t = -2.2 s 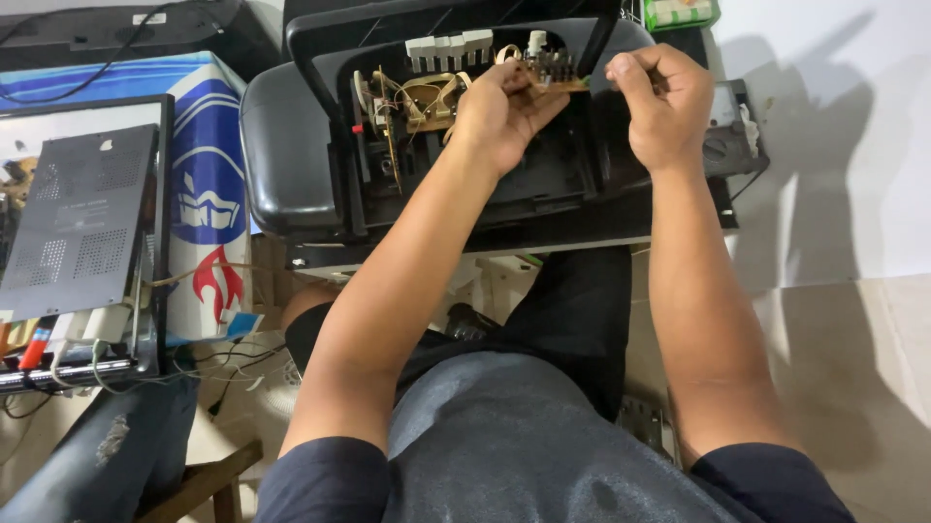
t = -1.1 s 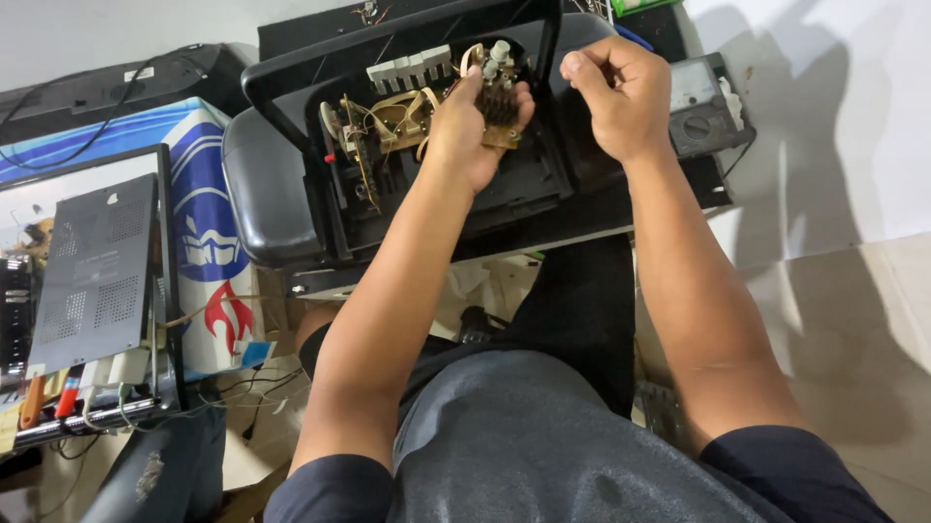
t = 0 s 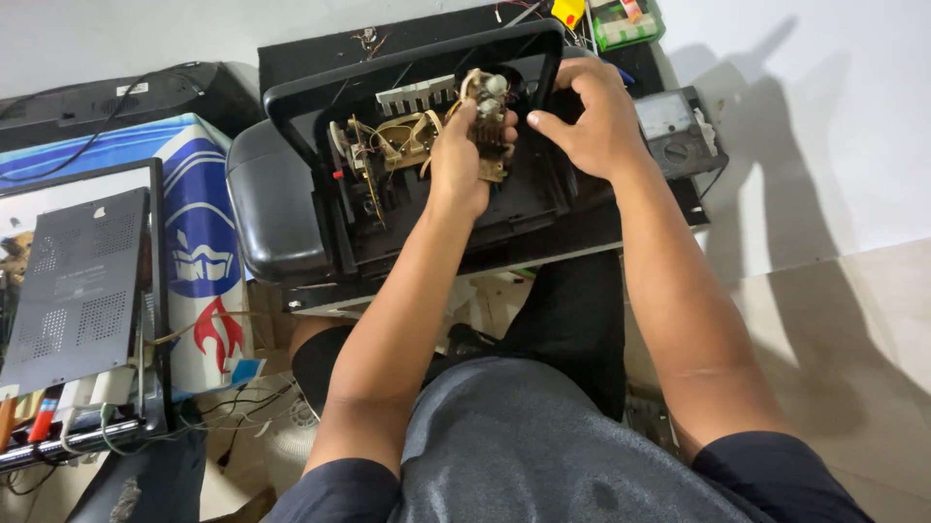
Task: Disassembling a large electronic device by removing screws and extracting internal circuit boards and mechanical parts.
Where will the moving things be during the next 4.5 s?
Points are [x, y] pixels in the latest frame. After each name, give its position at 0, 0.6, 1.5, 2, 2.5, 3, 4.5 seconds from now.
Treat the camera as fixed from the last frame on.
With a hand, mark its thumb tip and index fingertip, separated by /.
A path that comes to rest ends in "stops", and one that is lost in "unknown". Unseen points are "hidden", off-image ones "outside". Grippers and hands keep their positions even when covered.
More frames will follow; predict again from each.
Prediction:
small circuit board with knobs and ribbon cable: [489, 128] [487, 127] [487, 128] [482, 121] [475, 128] [482, 147] [448, 145]
left hand: [467, 104]/[499, 104] [463, 107]/[492, 104] [465, 106]/[498, 106] [456, 102]/[490, 102] [450, 105]/[491, 116] [467, 113]/[486, 127] [437, 141]/[447, 119]
right hand: [535, 113]/[546, 92] [557, 78]/[559, 80] [511, 92]/[515, 97] [520, 88]/[532, 90] [534, 69]/[532, 64] [539, 131]/[539, 100] [513, 114]/[509, 108]

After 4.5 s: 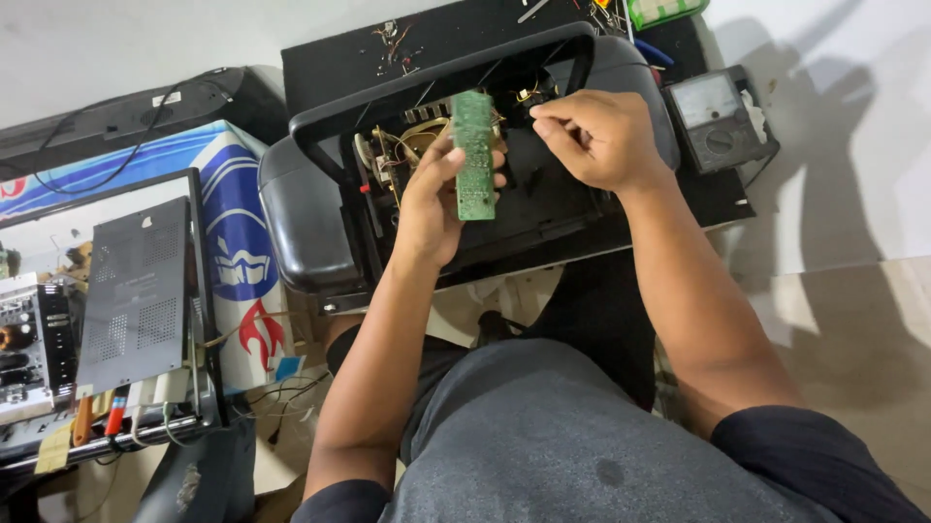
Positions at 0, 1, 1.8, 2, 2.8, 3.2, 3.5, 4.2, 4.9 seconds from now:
small circuit board with knobs and ribbon cable: [473, 155] [500, 173] [484, 172] [484, 168] [544, 130] [540, 139] [537, 141] [532, 140] [537, 132]
left hand: [462, 154]/[471, 126] [484, 180]/[481, 139] [453, 177]/[455, 143] [452, 173]/[455, 136] [454, 154]/[448, 127] [462, 141]/[469, 114] [487, 123]/[495, 113] [476, 127]/[491, 127] [479, 128]/[480, 127]
right hand: [541, 121]/[536, 113] [533, 123]/[526, 113] [541, 113]/[541, 119] [531, 131]/[525, 111] [536, 132]/[533, 68] [536, 136]/[513, 83] [533, 145]/[509, 85] [537, 138]/[511, 90] [542, 118]/[532, 81]

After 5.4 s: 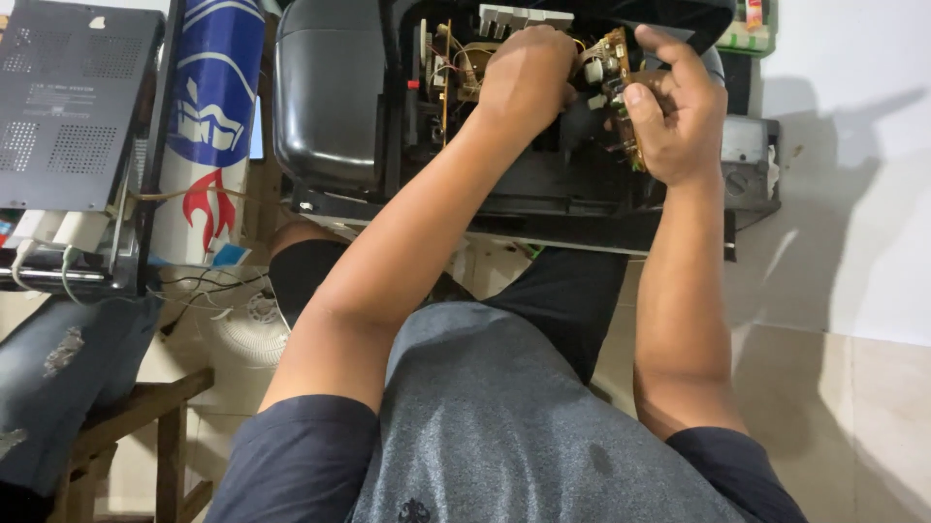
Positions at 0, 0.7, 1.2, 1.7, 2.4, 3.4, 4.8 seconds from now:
small circuit board with knobs and ribbon cable: [618, 96] [621, 96] [622, 97] [620, 109] [621, 104] [609, 168] [609, 168]
left hand: [556, 83]/[549, 92] [548, 88]/[556, 79] [552, 96]/[559, 73] [549, 92]/[556, 78] [558, 106]/[555, 93] [553, 69]/[552, 70] [555, 91]/[551, 68]
right hand: [636, 89]/[648, 47] [636, 89]/[646, 37] [636, 90]/[646, 37] [629, 102]/[647, 41] [634, 98]/[651, 36] [583, 86]/[576, 78] [583, 69]/[577, 65]

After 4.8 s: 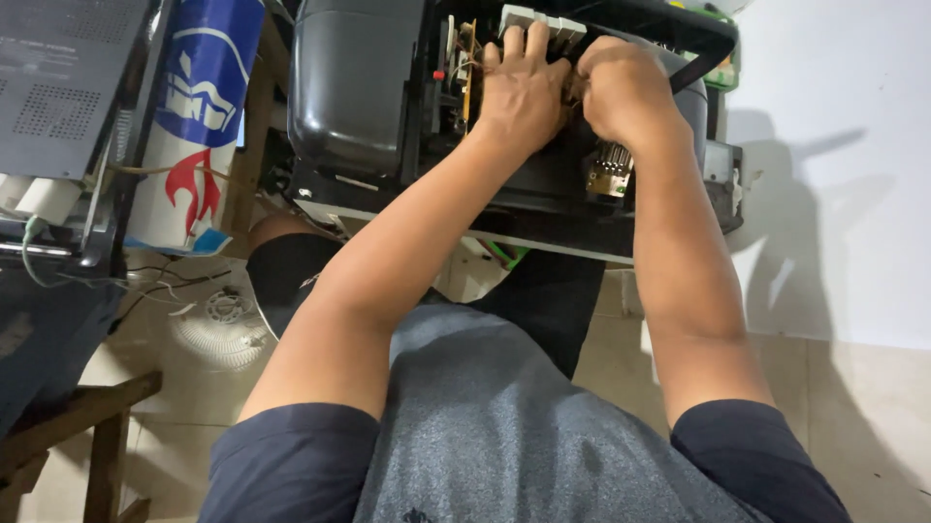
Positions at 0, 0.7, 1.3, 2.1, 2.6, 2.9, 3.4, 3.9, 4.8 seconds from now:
black boombox with carry handle: [498, 108] [498, 108] [498, 108] [498, 108] [498, 108] [498, 108] [498, 108] [497, 135] [494, 190]
small circuit board with knobs and ribbon cable: [610, 169] [610, 169] [637, 109] [611, 145] [646, 164] [708, 258] [804, 254] [772, 191] [745, 201]
left hand: [563, 97]/[559, 75] [576, 86]/[580, 53] [607, 147]/[603, 115] [615, 16]/[636, 68] [598, 7]/[621, 62] [543, 80]/[587, 107] [476, 203]/[504, 206] [322, 131]/[285, 106] [340, 153]/[308, 119]
right hand: [591, 79]/[584, 75] [586, 108]/[582, 81] [607, 165]/[637, 112] [610, 172]/[641, 172] [701, 180]/[691, 172] [782, 258]/[769, 253] [791, 292]/[781, 263] [781, 232]/[763, 209] [761, 227]/[732, 211]

